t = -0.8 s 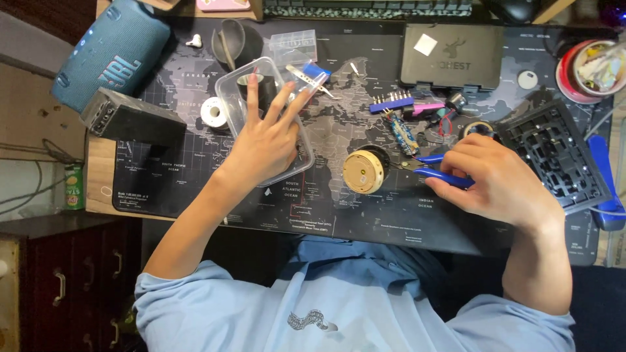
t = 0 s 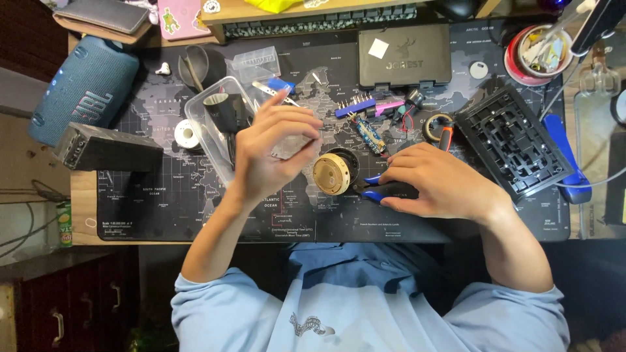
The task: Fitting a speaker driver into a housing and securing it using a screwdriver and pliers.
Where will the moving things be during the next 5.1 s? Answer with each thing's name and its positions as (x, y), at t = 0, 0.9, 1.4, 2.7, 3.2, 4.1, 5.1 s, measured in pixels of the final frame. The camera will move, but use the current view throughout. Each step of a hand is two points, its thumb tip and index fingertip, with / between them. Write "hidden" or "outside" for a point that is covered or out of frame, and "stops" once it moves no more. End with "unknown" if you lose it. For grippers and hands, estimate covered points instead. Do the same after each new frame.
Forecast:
black and orange screwdriver: (445, 140) (445, 140) (445, 140) (402, 130) (411, 115) (418, 104) hidden
small metal screwdriver bit: hidden hidden hidden (345, 135) (309, 119) hidden hidden
left hand: (324, 140)/(319, 139) (312, 135)/(303, 148) (317, 134)/(307, 138) (335, 148)/(336, 148) (300, 119)/(310, 119) (303, 83)/(311, 83) (293, 79)/(306, 77)
right hand: (382, 201)/(384, 185) (379, 175)/(373, 160) (461, 104)/(446, 95) (411, 135)/(440, 127) (426, 120)/(457, 115) (436, 106)/(464, 95) outside/(509, 336)

